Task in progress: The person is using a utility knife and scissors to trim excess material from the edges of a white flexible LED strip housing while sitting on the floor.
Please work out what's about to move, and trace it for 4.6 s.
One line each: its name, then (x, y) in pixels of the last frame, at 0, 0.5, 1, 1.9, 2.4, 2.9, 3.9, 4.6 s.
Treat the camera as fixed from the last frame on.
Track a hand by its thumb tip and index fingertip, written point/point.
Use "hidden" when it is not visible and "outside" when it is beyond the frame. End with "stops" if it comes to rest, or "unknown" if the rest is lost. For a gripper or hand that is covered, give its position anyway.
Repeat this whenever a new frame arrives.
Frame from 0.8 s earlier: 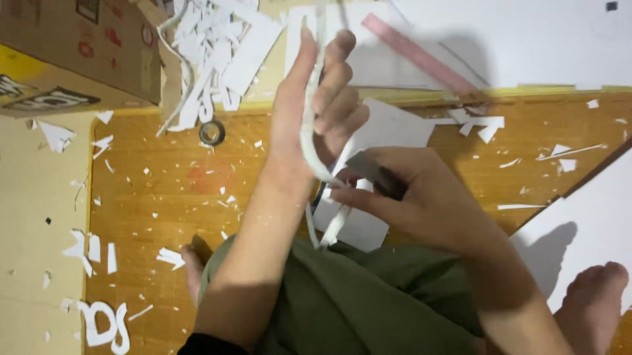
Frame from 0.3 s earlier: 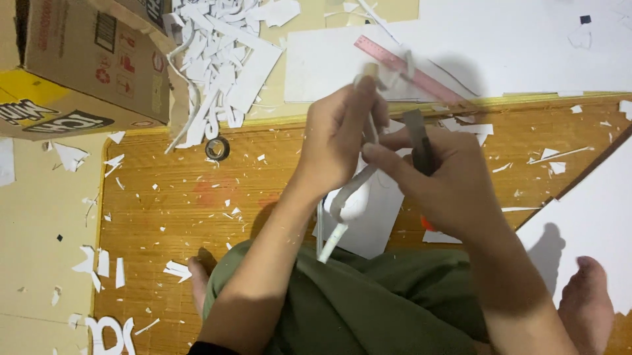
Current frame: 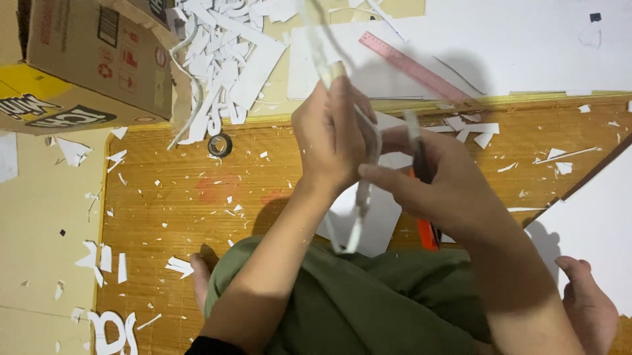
white flexible wavy strip: (367, 123) (311, 100) (327, 104) (334, 122) (351, 121) (354, 122) (355, 128) (351, 138)
orange and black utility knife: (423, 173) (419, 168) (429, 152) (409, 172) (372, 141) (370, 140) (365, 138) (346, 157)
left hand: (341, 84)/(366, 112) (266, 61)/(318, 99) (297, 61)/(336, 117) (332, 78)/(353, 109) (353, 82)/(378, 128) (351, 85)/(391, 95) (358, 91)/(379, 110) (363, 98)/(366, 122)
right hand: (374, 180)/(367, 161) (370, 182)/(383, 169) (396, 153)/(409, 148) (426, 137)/(392, 159) (383, 150)/(383, 182) (381, 150)/(372, 179) (373, 149)/(355, 196) (360, 170)/(366, 201)

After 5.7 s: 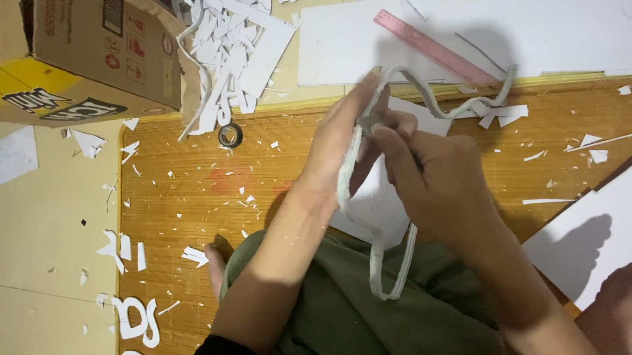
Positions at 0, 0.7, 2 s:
orange and black utility knife: (373, 125) (365, 138) (372, 130)
left hand: (368, 76)/(381, 114) (366, 83)/(374, 106) (371, 83)/(395, 89)
right hand: (385, 140)/(394, 179) (376, 153)/(373, 183) (387, 138)/(389, 176)

